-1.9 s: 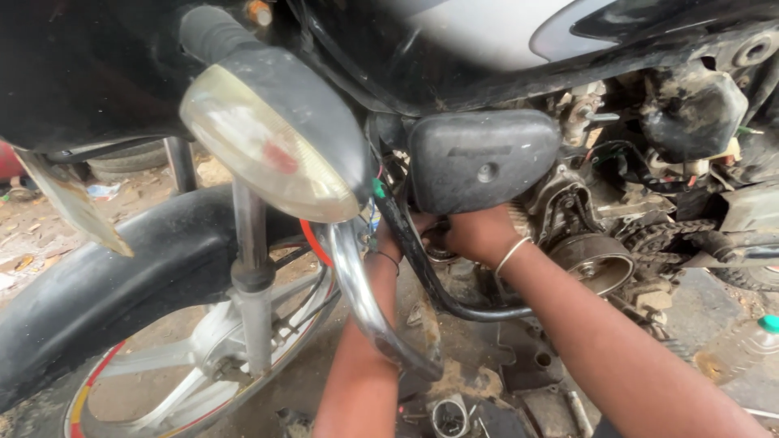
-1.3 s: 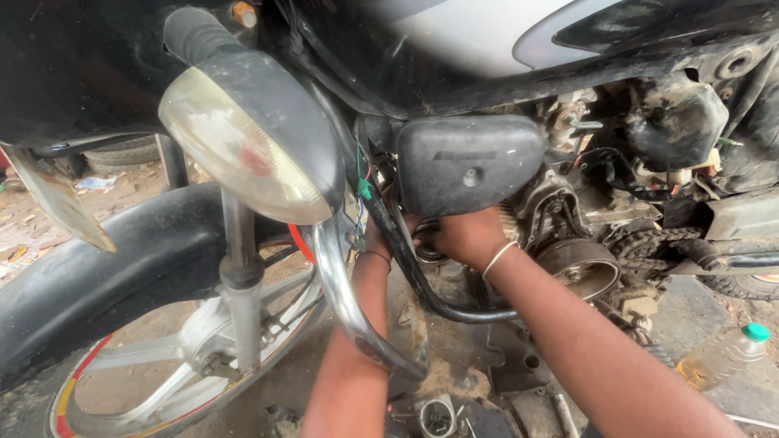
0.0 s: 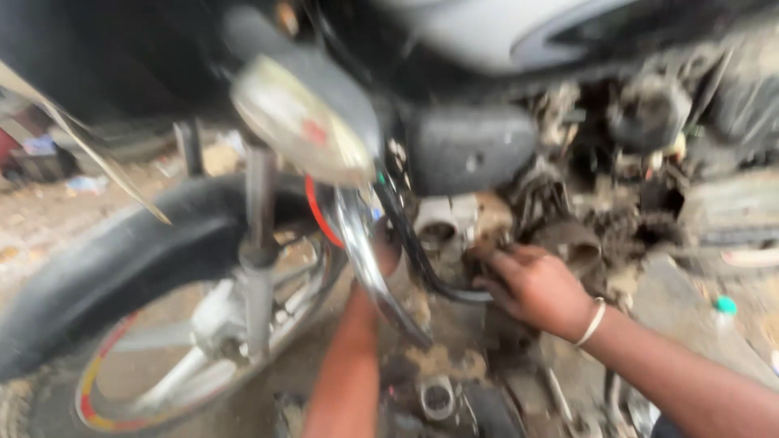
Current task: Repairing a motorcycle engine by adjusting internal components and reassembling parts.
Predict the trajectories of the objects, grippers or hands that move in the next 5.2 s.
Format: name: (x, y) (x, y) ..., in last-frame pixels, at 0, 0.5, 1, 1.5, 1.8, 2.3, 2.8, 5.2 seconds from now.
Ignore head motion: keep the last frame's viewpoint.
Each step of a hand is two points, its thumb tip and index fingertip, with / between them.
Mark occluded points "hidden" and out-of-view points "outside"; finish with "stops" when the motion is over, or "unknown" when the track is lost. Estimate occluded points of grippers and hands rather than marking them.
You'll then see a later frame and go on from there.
small dark metal socket: hidden hidden hidden hidden (486, 364) (477, 347) (381, 333) hidden
left hand: (396, 234)/(388, 220) (398, 244)/(403, 242) (388, 266)/(391, 257) (402, 351)/(402, 329) (467, 365)/(476, 357) (463, 354)/(478, 347) (376, 334)/(385, 329) (405, 239)/(405, 229)
right hand: (484, 281)/(473, 243) (484, 435)/(473, 413) (457, 431)/(478, 418) (484, 401)/(476, 395) (490, 388)/(480, 366) (483, 370)/(455, 332) (425, 285)/(421, 263) unknown

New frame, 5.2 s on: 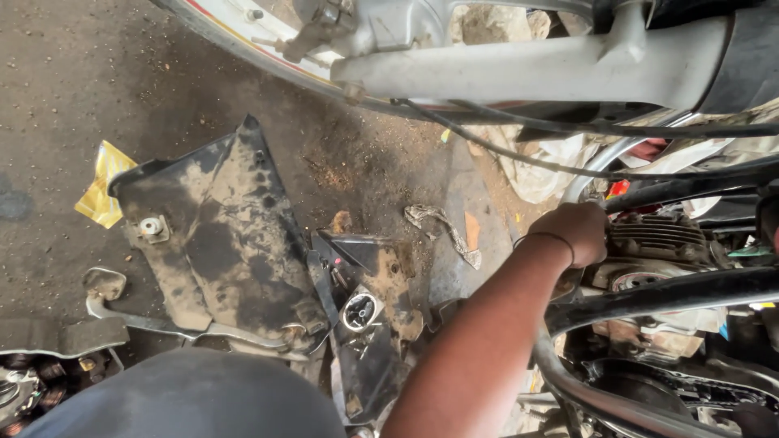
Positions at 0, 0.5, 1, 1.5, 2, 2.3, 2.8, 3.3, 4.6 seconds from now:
left hand: (586, 246)/(591, 235) (582, 244)/(584, 239) (563, 248)/(557, 244) (550, 254)/(558, 229) (546, 248)/(548, 239) (557, 249)/(560, 243) (566, 255)/(564, 247) (553, 240)/(561, 238) (566, 257)/(573, 249)

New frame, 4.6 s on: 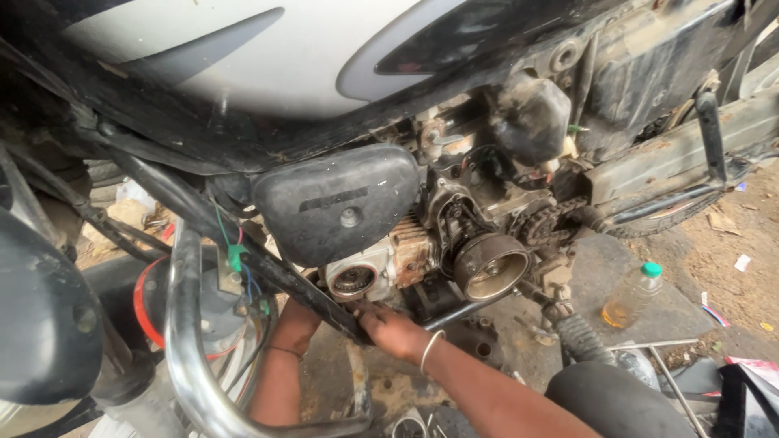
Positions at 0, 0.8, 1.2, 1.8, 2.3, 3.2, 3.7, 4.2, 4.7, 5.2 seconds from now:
left hand: (336, 290)/(337, 272) (330, 305)/(327, 285) (332, 300)/(330, 286) (324, 294)/(326, 277) (324, 293)/(328, 273) (331, 293)/(329, 273) (321, 293)/(317, 277) (305, 292)/(305, 286) (316, 282)/(322, 290) (295, 293)/(299, 288)
right hand: (358, 313)/(353, 302) (365, 322)/(353, 319) (358, 315)/(349, 307) (354, 316)/(347, 304) (353, 315)/(346, 304) (354, 315)/(351, 315) (344, 304)/(340, 304) (341, 310)/(333, 323) (390, 286)/(382, 286) (339, 300)/(323, 286)

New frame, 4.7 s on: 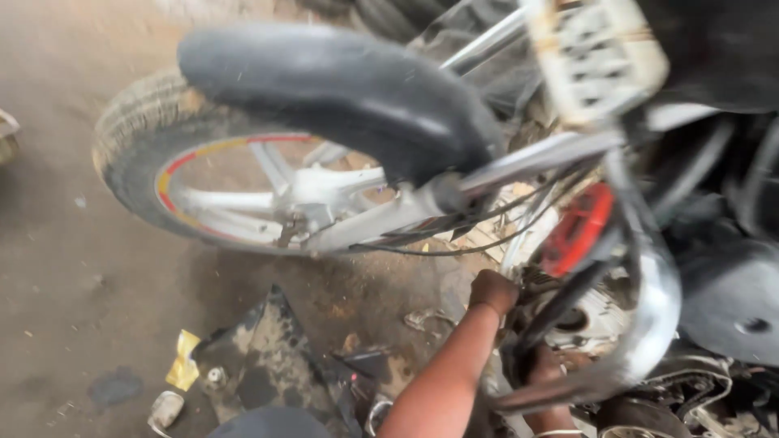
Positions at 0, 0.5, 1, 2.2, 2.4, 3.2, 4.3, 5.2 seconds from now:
left hand: (512, 282)/(501, 287) (516, 278)/(513, 276) (520, 294)/(525, 285) (515, 281)/(520, 275) (519, 285)/(521, 279) (516, 286)/(524, 281) (518, 288)/(525, 275) (514, 295)/(516, 285)
right hand: (536, 353)/(525, 342) (558, 336)/(565, 315) (575, 357)/(571, 325) (513, 334)/(526, 334) (505, 329)/(527, 325) (505, 333)/(520, 317) (498, 336)/(513, 325) (509, 341)/(513, 334)

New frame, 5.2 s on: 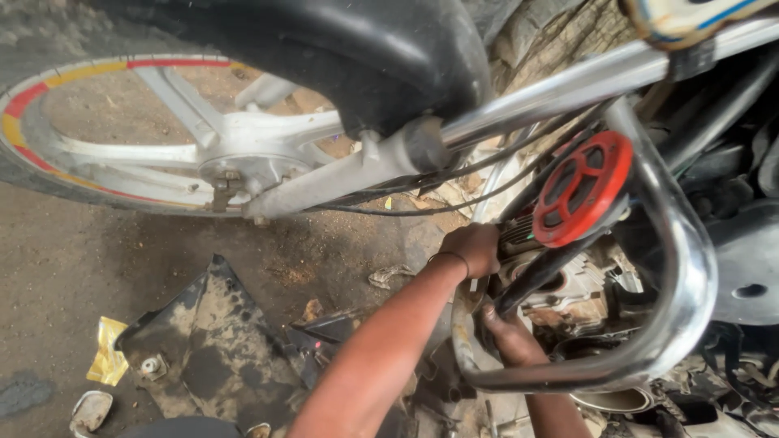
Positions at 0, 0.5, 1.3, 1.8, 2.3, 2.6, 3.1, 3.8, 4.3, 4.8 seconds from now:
left hand: (491, 263)/(492, 252) (486, 272)/(492, 254) (488, 271)/(494, 259) (453, 257)/(462, 251) (440, 249)/(442, 246) (455, 255)/(466, 248) (494, 271)/(495, 264) (484, 267)/(491, 258) (468, 251)/(480, 241) (484, 257)/(496, 248)
right hand: (485, 307)/(486, 298) (470, 314)/(481, 299) (478, 328)/(487, 285) (452, 325)/(493, 306) (479, 351)/(474, 327) (494, 404)/(503, 370) (511, 417)/(512, 372) (507, 422)/(513, 388) (490, 426)/(488, 402) (486, 409)/(484, 386)

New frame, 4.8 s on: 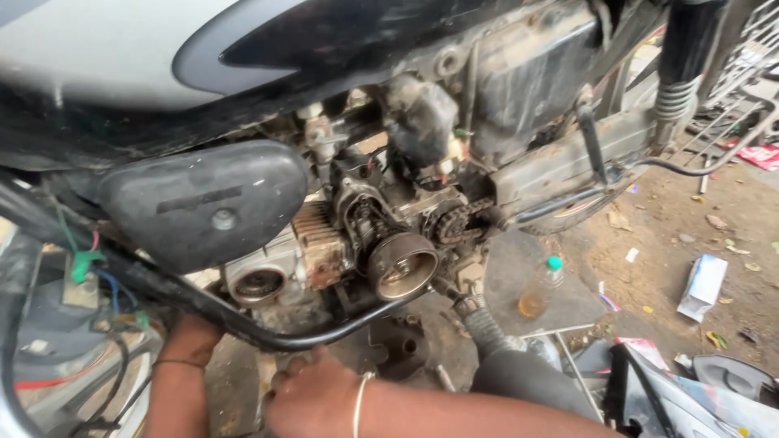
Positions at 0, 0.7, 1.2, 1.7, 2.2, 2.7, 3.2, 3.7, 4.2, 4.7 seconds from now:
right hand: (298, 428)/(294, 406) (311, 366)/(297, 341) (289, 360)/(280, 331) (289, 365)/(285, 339) (286, 368)/(284, 343) (291, 373)/(286, 349) (278, 350)/(289, 335) (258, 249)/(276, 246) (241, 241)/(231, 229) (246, 256)/(240, 236)

